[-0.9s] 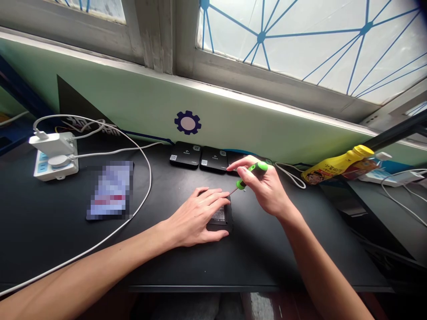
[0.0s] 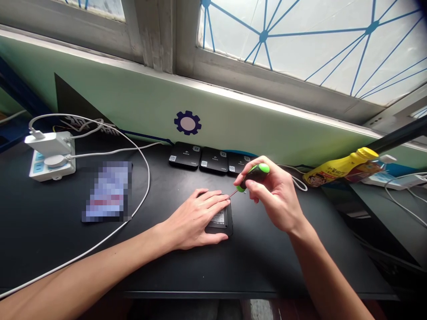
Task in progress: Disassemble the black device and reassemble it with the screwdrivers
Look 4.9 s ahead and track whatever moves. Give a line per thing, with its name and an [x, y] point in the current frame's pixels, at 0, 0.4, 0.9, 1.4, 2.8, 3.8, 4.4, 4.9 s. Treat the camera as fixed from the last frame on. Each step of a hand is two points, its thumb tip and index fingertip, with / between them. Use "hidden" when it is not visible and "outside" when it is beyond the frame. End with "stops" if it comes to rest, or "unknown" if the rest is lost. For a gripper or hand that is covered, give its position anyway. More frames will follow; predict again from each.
left hand: [228, 239]/[234, 205] [228, 239]/[234, 204] [225, 236]/[234, 214] [224, 235]/[229, 213] [221, 238]/[235, 211] stops
right hand: [243, 178]/[245, 176] [240, 173]/[253, 178] [233, 174]/[253, 180] [240, 175]/[231, 167] [249, 183]/[241, 153] [243, 177]/[247, 175] [248, 181]/[246, 175] [247, 181]/[245, 175]

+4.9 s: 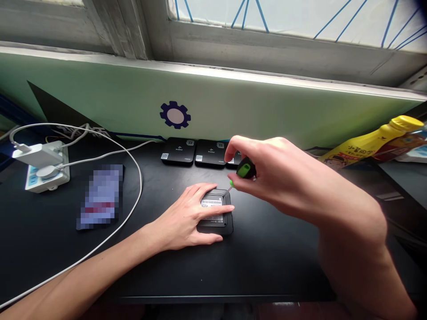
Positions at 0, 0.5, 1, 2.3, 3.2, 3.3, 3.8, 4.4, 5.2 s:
right hand: [239, 176]/[236, 169] [247, 179]/[234, 170] [234, 171]/[228, 149] [227, 171]/[225, 143] [236, 174]/[239, 167] [238, 175]/[241, 170] [234, 169]/[240, 174] [229, 167]/[238, 166] [243, 177]/[243, 179]

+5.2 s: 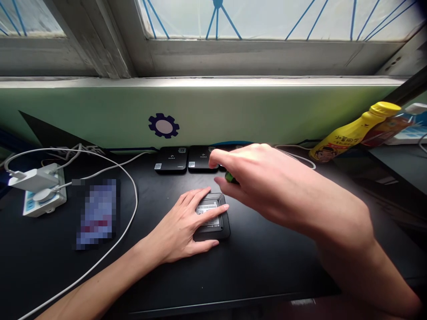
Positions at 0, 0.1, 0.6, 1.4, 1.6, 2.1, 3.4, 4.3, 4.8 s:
large black and lime-green screwdriver: [230, 179] [227, 181] [226, 183] [226, 178] [228, 179] [231, 177] [229, 175] [227, 181] [237, 173]
left hand: [215, 241]/[228, 207] [215, 241]/[227, 207] [216, 241]/[228, 207] [216, 242]/[227, 207] [216, 241]/[227, 207] [217, 242]/[228, 207] [215, 240]/[228, 207] [216, 241]/[228, 207] [213, 232]/[219, 208]
right hand: [227, 181]/[227, 183] [231, 187]/[214, 175] [212, 169]/[234, 181] [222, 184]/[219, 172] [217, 182]/[229, 178] [222, 182]/[229, 176] [226, 174]/[232, 178] [236, 188]/[221, 183] [237, 182]/[227, 172]

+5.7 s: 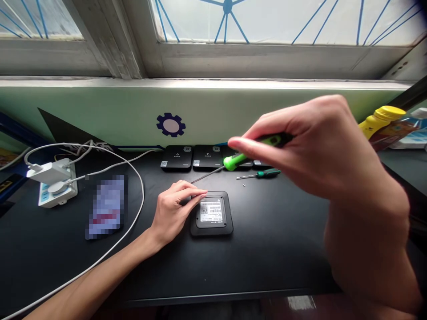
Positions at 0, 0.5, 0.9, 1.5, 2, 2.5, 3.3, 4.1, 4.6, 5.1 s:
large black and lime-green screwdriver: [242, 156] [281, 155] [235, 203] [227, 208] [246, 194] [254, 180] [253, 182] stops
left hand: [205, 196]/[208, 193] [207, 198]/[210, 195] [213, 206]/[215, 200] [213, 210]/[219, 196] [215, 212]/[219, 198] [209, 205]/[211, 193] [208, 203]/[208, 187] stops
right hand: [232, 142]/[240, 153] [286, 147]/[269, 152] [223, 207]/[221, 205] [220, 209]/[213, 206] [242, 196]/[239, 196] [250, 184]/[251, 187] [251, 185]/[248, 186] [251, 187]/[245, 185] stops

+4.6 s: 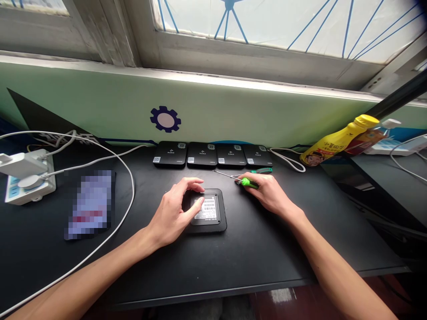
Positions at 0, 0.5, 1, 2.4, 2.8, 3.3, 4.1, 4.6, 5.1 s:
large black and lime-green screwdriver: [247, 182] [247, 183] [248, 182] [250, 189] [250, 191] stops
left hand: [201, 199]/[203, 184] [201, 199]/[203, 184] [201, 199]/[203, 184] [213, 234]/[216, 191] stops
right hand: [244, 186]/[237, 182] [244, 186]/[236, 183] [245, 185]/[236, 178] [250, 194]/[252, 192] [250, 197]/[252, 195] [248, 199]/[252, 195] [254, 181]/[257, 183] [265, 174]/[257, 171] [262, 177]/[256, 174]

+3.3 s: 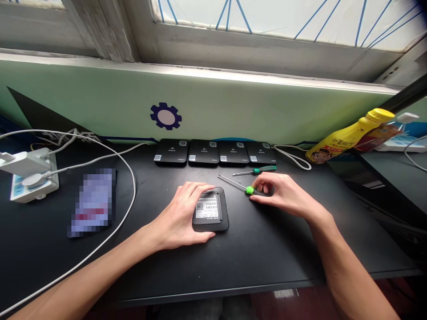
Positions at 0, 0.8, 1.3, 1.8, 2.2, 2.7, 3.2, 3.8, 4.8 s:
small teal-handled screwdriver: [257, 171] [257, 171] [256, 172] [259, 174] [260, 172] [260, 172] [268, 174] [284, 165] [280, 190]
left hand: [211, 232]/[218, 190] [213, 233]/[217, 189] [213, 233]/[216, 189] [213, 232]/[217, 190] [213, 232]/[217, 189] [221, 191]/[222, 176] [239, 176]/[238, 174] [239, 177]/[242, 180] unknown
right hand: [251, 198]/[255, 193] [257, 179]/[260, 181] [269, 172]/[260, 169] [265, 176]/[260, 172] [265, 175]/[260, 171] [264, 178]/[257, 172] [266, 178]/[259, 172] [279, 170]/[274, 169] [253, 194]/[257, 191]

